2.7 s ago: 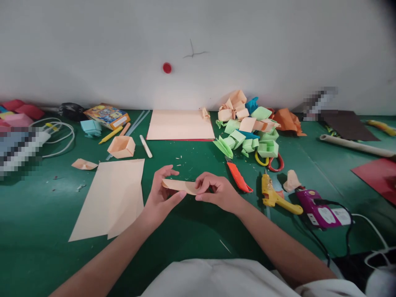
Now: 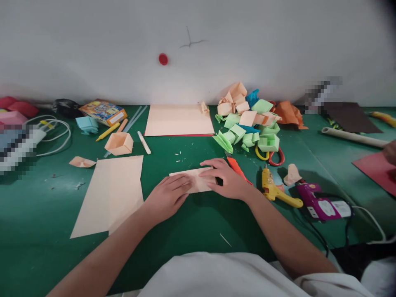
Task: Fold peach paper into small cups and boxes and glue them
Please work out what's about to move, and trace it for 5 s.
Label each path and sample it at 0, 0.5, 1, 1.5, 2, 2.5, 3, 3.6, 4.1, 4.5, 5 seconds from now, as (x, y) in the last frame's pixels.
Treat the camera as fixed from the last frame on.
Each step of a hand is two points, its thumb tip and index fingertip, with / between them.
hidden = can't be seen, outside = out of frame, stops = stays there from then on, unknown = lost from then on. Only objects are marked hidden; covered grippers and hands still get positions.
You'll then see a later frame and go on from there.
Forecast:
left hand: (186, 194)/(196, 186) (185, 193)/(196, 187) (180, 191)/(192, 189) (180, 190)/(189, 185) (184, 192)/(188, 185) (182, 192)/(189, 184) (176, 193)/(183, 181) (172, 192)/(172, 177) stops
right hand: (210, 184)/(198, 178) (209, 182)/(197, 177) (210, 184)/(199, 180) (210, 182)/(198, 181) (210, 181)/(199, 181) (212, 180)/(198, 180) (213, 180)/(199, 180) (211, 181)/(199, 180) (171, 187)/(172, 178) (203, 173)/(199, 170) (215, 167)/(211, 169)

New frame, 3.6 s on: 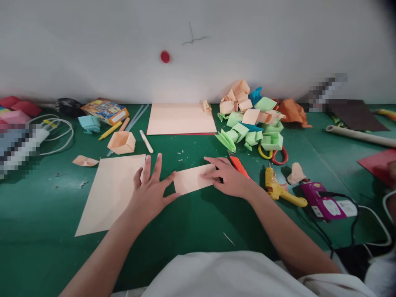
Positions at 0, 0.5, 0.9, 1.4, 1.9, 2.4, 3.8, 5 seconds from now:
left hand: (176, 191)/(175, 176) (174, 191)/(174, 177) (176, 191)/(174, 176) (174, 190)/(174, 175) (174, 192)/(175, 171) (174, 191)/(178, 176) (188, 192)/(187, 170) (184, 201)/(197, 185)
right hand: (214, 179)/(202, 179) (175, 185)/(175, 177) (207, 171)/(202, 169) (218, 166)/(214, 167) (213, 172)/(211, 162) (211, 172)/(211, 167) (212, 170)/(212, 175) (223, 188)/(207, 178)

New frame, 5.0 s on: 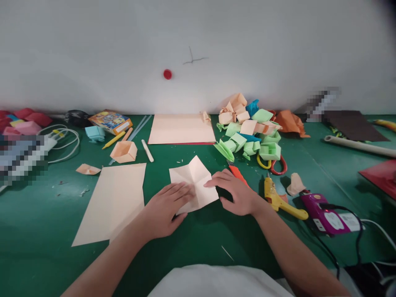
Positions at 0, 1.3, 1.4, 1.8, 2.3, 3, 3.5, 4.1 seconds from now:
left hand: (183, 212)/(196, 196) (188, 208)/(194, 208) (188, 208)/(193, 208) (184, 199)/(193, 198) (187, 206)/(198, 203) (186, 208)/(197, 206) (183, 211)/(192, 212) (183, 211)/(190, 213)
right hand: (221, 199)/(205, 189) (207, 204)/(208, 205) (203, 197)/(207, 200) (202, 190)/(202, 191) (198, 189)/(202, 189) stops

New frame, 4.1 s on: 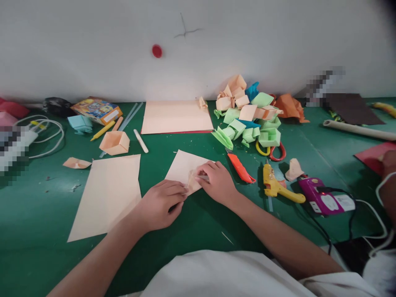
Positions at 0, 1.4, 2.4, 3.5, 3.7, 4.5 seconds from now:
left hand: (181, 201)/(188, 203) (178, 198)/(185, 201) (174, 191)/(185, 191) (185, 201)/(193, 200) (186, 203)/(195, 202) (186, 206)/(199, 202)
right hand: (198, 177)/(198, 176) (214, 188)/(205, 187) (218, 186)/(207, 191) (197, 177)/(195, 178) stops

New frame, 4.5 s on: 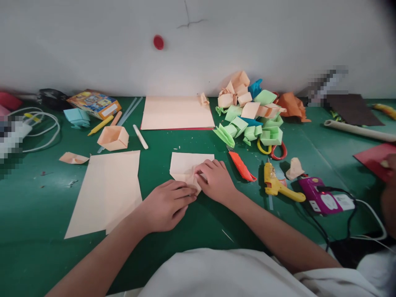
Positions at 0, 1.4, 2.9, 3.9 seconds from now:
left hand: (186, 204)/(199, 200) (183, 204)/(198, 200) (178, 191)/(186, 191) (189, 207)/(201, 200)
right hand: (198, 174)/(197, 175) (211, 191)/(203, 188) (217, 187)/(213, 188) (204, 182)/(201, 170)

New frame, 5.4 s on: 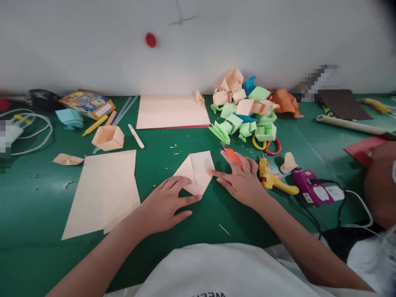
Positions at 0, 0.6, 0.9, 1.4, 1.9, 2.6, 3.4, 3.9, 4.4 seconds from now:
left hand: (189, 210)/(201, 200) (184, 205)/(191, 206) (186, 207)/(181, 208) (173, 189)/(187, 189) (185, 193)/(191, 189) (189, 197)/(197, 188) (194, 204)/(201, 188) (193, 204)/(204, 196) (193, 204)/(204, 195)
right hand: (219, 178)/(211, 173) (229, 173)/(216, 159) (224, 172)/(214, 176) (217, 189)/(206, 190) (202, 182)/(197, 161) (197, 188)/(196, 162) (200, 182)/(197, 164) (203, 177)/(197, 163) (221, 199)/(209, 187)

